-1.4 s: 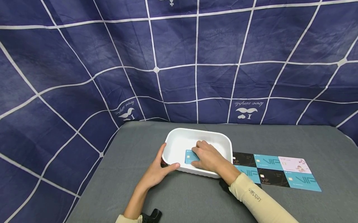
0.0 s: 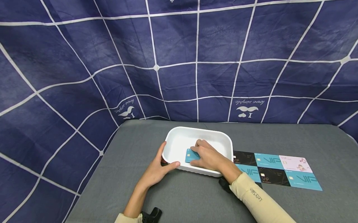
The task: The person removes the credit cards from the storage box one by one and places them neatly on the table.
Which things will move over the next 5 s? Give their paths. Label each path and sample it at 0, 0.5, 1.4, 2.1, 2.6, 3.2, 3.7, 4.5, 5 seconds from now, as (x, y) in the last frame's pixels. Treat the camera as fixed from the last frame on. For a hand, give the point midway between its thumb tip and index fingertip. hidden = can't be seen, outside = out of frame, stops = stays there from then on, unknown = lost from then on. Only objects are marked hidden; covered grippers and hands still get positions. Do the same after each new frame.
light blue VIP card: (196, 157) (195, 150) (194, 151) (202, 155) (226, 170) (261, 187) (272, 191) (279, 194) (278, 195)
right hand: (188, 158) (188, 151) (187, 152) (196, 156) (220, 172) (253, 189) (265, 193) (273, 199) (274, 198)

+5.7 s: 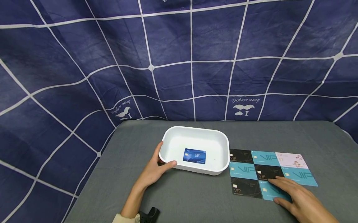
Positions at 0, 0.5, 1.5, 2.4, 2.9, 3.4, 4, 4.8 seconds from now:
right hand: (272, 195) (274, 193) (273, 193) (240, 179) (210, 165) (189, 152) (187, 152) (188, 159)

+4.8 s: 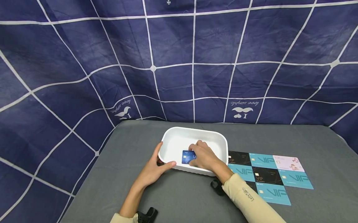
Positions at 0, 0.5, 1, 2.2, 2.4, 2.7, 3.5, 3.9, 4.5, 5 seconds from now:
dark blue VIP card: (192, 158) (193, 156) (192, 154) (190, 151) (189, 151) (190, 151) (211, 153) (235, 162) (268, 183) (285, 192)
right hand: (187, 160) (186, 158) (185, 155) (183, 153) (183, 153) (183, 153) (205, 155) (227, 165) (259, 185) (277, 198)

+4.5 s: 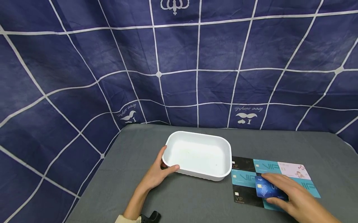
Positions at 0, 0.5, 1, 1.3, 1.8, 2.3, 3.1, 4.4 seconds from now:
dark blue VIP card: (272, 188) (290, 199) (301, 205) (308, 208) (311, 207) (309, 206) stops
right hand: (263, 190) (282, 205) (293, 208) (300, 210) (302, 208) (303, 209) (305, 209) (300, 199)

